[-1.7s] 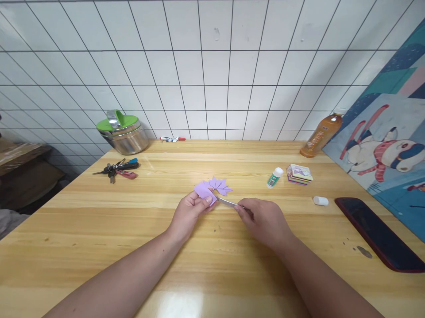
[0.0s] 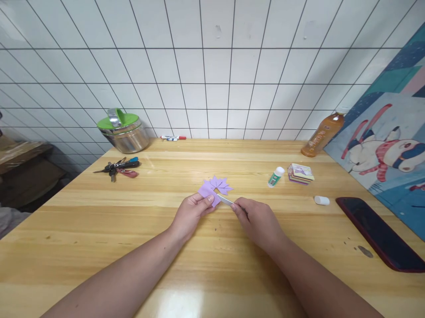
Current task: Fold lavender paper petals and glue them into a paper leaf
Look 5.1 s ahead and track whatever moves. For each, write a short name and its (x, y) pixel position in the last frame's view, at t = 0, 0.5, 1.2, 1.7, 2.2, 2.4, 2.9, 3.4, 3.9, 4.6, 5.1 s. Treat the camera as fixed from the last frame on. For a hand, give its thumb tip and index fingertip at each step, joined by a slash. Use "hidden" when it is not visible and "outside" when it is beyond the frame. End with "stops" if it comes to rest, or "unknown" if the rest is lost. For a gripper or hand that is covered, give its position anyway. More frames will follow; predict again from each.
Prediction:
lavender paper petal strip: (209, 196) (211, 197) (209, 197) (210, 199) (212, 198) (213, 199) (212, 198) (215, 201) (216, 202) stops

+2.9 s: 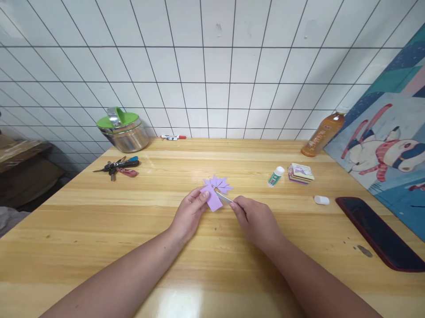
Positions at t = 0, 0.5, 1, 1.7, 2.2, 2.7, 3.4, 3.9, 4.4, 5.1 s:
slim silver craft knife: (232, 202) (231, 203) (232, 203) (232, 203) (232, 201) (242, 193) (253, 184) (252, 190) (254, 193) (254, 193)
lavender paper petal strip: (212, 198) (215, 200) (216, 201) (218, 203) (217, 204) (215, 202) (214, 207) (212, 201) (216, 208) (219, 209)
small lavender paper rectangle: hidden hidden hidden hidden hidden hidden (248, 189) (256, 188) stops
left hand: (209, 192)/(213, 186) (211, 193)/(213, 193) (212, 194)/(215, 195) (215, 195)/(217, 196) (215, 195)/(216, 197) (214, 195)/(213, 198) (218, 195)/(213, 201) (218, 202)/(214, 195) (224, 208)/(217, 207) (222, 208)/(220, 206)
right hand: (234, 204)/(236, 213) (233, 205)/(234, 213) (234, 205)/(235, 213) (236, 204)/(236, 212) (238, 202)/(239, 212) (243, 197)/(247, 206) (253, 192)/(254, 192) (257, 192)/(253, 186) (224, 212)/(221, 207) (229, 209)/(225, 215)

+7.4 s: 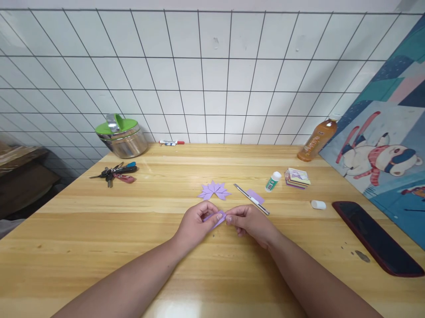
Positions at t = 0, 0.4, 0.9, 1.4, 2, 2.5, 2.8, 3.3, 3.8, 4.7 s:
lavender paper petal strip: (218, 219) (220, 219) (220, 219) (220, 218) (222, 221) (221, 231) (220, 235) (223, 229) (223, 227) (223, 222)
left hand: (223, 215)/(218, 216) (224, 216)/(219, 218) (224, 216)/(220, 219) (222, 215)/(220, 218) (225, 219)/(221, 221) (227, 226)/(224, 227) (224, 224)/(225, 227) (226, 225)/(224, 225) (222, 221)/(224, 224) (220, 218)/(223, 222)
right hand: (225, 218)/(223, 219) (224, 219)/(227, 220) (226, 218)/(222, 218) (224, 219)/(221, 219) (223, 225)/(228, 222) (223, 229)/(229, 228) (224, 231)/(225, 230) (227, 226)/(226, 227) (227, 225)/(224, 225) (228, 221)/(224, 223)

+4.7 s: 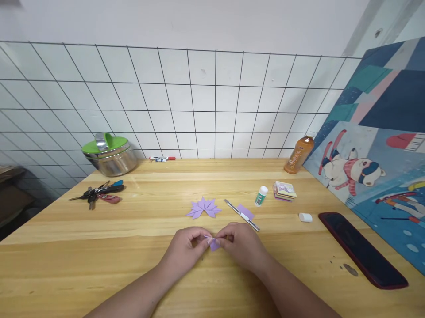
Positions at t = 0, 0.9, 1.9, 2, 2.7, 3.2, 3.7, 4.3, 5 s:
lavender paper petal strip: (214, 242) (215, 242) (216, 246) (215, 247) (211, 237) (206, 232) (210, 240) (209, 240) (208, 244)
green and white glue stick: (261, 196) (261, 196) (261, 196) (261, 196) (261, 196) (261, 196) (249, 206) (234, 219) (213, 232)
left hand: (211, 238)/(214, 242) (211, 240)/(213, 241) (213, 248)/(218, 252) (212, 247)/(217, 251) (213, 234)/(212, 238) (208, 229)/(207, 234) (208, 239)/(211, 244) (210, 237)/(207, 244) (204, 239)/(205, 242)
right hand: (219, 240)/(215, 243) (218, 242)/(216, 244) (221, 244)/(219, 248) (220, 244)/(216, 244) (214, 238)/(213, 244) (242, 217)/(243, 216) unknown

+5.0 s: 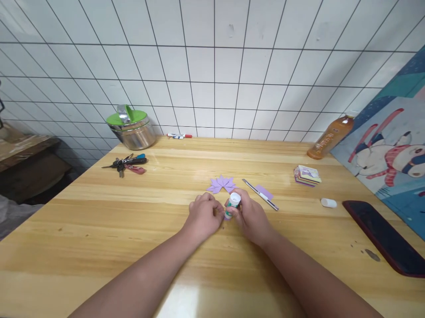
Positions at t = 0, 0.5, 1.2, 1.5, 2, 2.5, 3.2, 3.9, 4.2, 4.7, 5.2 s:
green and white glue stick: (232, 206) (231, 209) (228, 210) (227, 208) (229, 208) (231, 207) (280, 181) (282, 183) stops
right hand: (230, 207)/(229, 196) (227, 212)/(228, 202) (224, 214)/(225, 204) (223, 213)/(223, 202) (227, 210)/(227, 198) (228, 208)/(228, 197) (280, 185)/(283, 180) (276, 187)/(282, 178) (282, 187)/(292, 166) (234, 214)/(232, 219) (236, 210)/(233, 211)

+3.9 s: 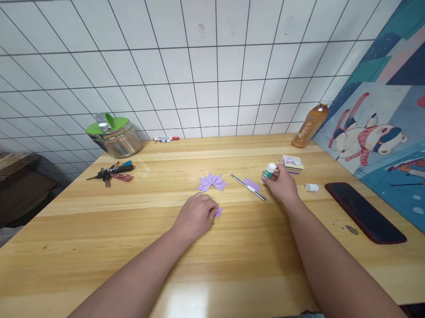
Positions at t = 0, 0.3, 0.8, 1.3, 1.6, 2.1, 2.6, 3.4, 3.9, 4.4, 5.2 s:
lavender paper petal strip: (218, 212) (219, 213) (222, 215) (221, 211) (214, 198) stops
left hand: (215, 208)/(218, 215) (216, 210)/(218, 216) (219, 212)/(219, 214) (219, 209)/(220, 213) (215, 196)/(214, 201) (214, 195)/(213, 196) (214, 196)/(213, 199) (216, 199)/(213, 199) (216, 203)/(213, 202) (215, 200)/(211, 200) (215, 200)/(214, 199)
right hand: (264, 179)/(269, 169) (267, 178)/(275, 157) (224, 209)/(223, 215) (225, 206)/(223, 207) (228, 196)/(226, 191) (218, 203)/(216, 207) (217, 203)/(216, 210) (219, 200)/(219, 210) (217, 204)/(217, 217) (214, 204)/(213, 211) (215, 205)/(215, 209)

